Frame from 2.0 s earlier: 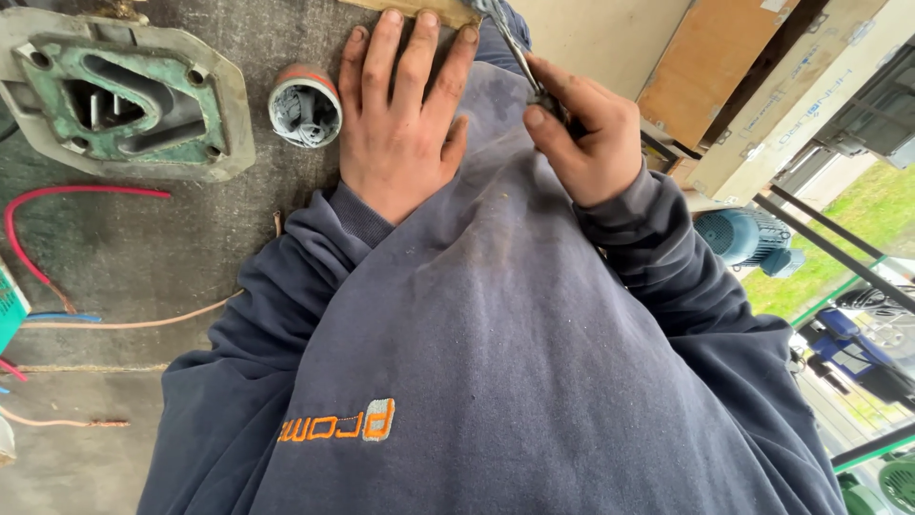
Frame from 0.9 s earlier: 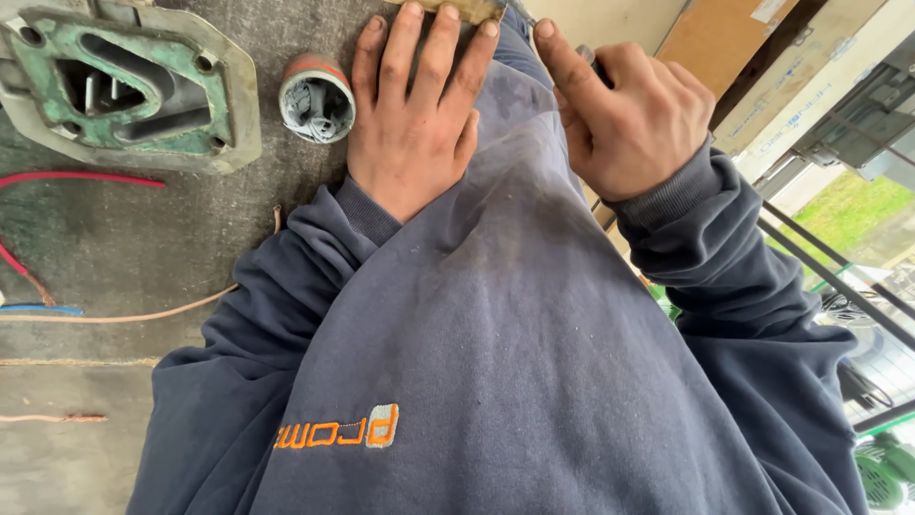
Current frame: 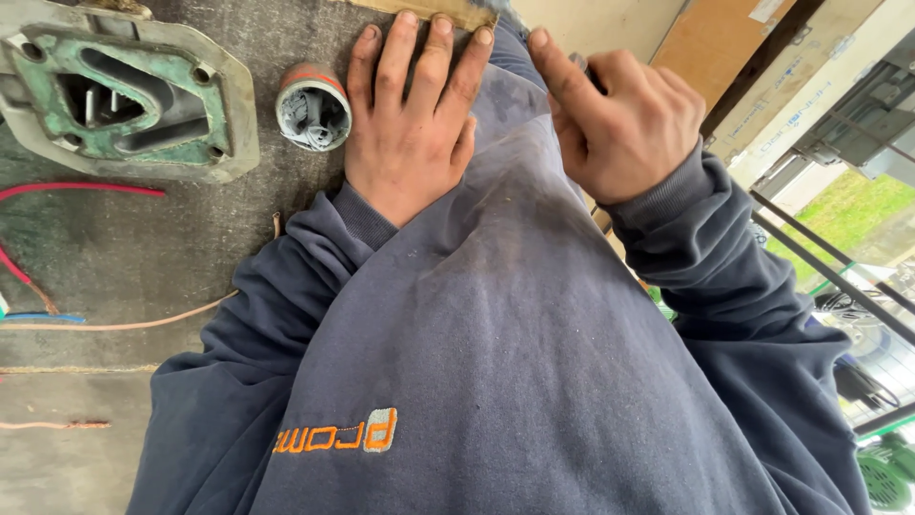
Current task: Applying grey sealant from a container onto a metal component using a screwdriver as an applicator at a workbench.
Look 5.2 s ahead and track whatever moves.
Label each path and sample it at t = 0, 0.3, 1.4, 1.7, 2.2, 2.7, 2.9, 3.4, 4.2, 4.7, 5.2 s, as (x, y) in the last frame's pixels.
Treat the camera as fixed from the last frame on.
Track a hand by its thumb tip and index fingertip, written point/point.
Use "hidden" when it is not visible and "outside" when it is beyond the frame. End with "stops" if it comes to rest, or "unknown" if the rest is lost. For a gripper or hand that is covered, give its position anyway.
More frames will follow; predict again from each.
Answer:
screwdriver with dark handle: (578, 63) (587, 51) (550, 47) (527, 49) (529, 37) (542, 45) (551, 46) (523, 33) (592, 39) outside (561, 3)
left hand: (454, 117)/(477, 39) (454, 116)/(476, 40) (450, 115)/(475, 43) (449, 113)/(476, 43) (457, 116)/(485, 46) (453, 117)/(486, 45) (455, 122)/(488, 45) (455, 121)/(487, 45) (453, 127)/(479, 44) (465, 106)/(483, 17) (461, 110)/(482, 25)
right hand: (570, 93)/(542, 46) (575, 82)/(549, 37) (576, 95)/(554, 53) (555, 96)/(537, 55) (554, 33)/(514, 53) (571, 44)/(521, 62) (572, 54)/(536, 57) (504, 46)/(525, 15) (597, 62)/(584, 22) outside (562, 21)/outside

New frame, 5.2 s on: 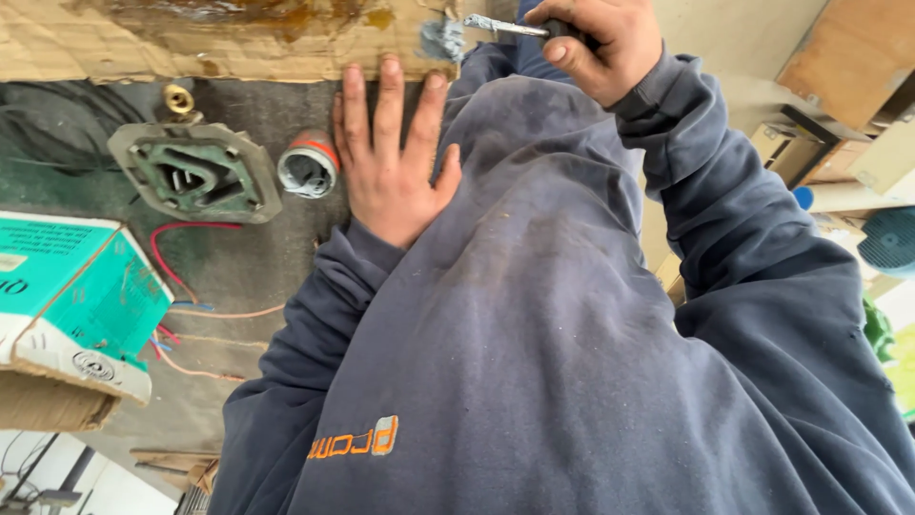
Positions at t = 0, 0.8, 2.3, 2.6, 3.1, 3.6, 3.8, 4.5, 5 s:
screwdriver with dark handle: (548, 31) (487, 19) (497, 23) (506, 21) (526, 23) (546, 26) (555, 26) (560, 131) (524, 192)
left hand: (449, 149)/(438, 80) (445, 145)/(436, 80) (440, 148)/(439, 92) (441, 151)/(441, 91) (441, 153)/(440, 92) (438, 152)/(439, 93) (438, 151)/(435, 96) (450, 166)/(438, 101) (355, 246)/(332, 231)
right hand: (544, 52)/(539, 21) (490, 27)/(470, 15) (492, 38)/(488, 9) (503, 33)/(504, 3) unknown

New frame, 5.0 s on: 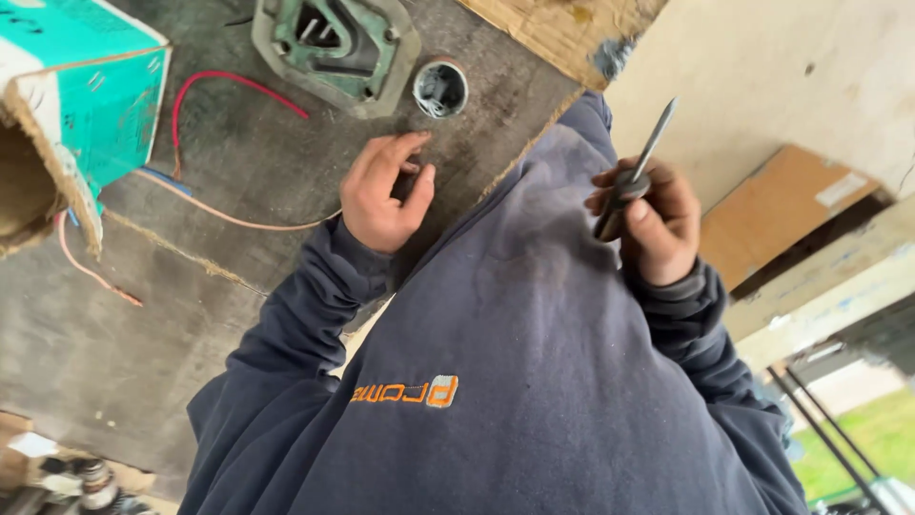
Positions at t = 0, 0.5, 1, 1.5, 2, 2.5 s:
screwdriver with dark handle: (632, 179) (676, 162) outside hidden hidden hidden
small jar of grey sealant with orange label: (439, 90) (439, 90) (449, 70) outside outside outside
left hand: (434, 171)/(434, 142) (452, 140)/(432, 109) (480, 86)/(416, 81) outside outside outside
right hand: (638, 207)/(628, 163) (684, 188)/(665, 146) outside unknown

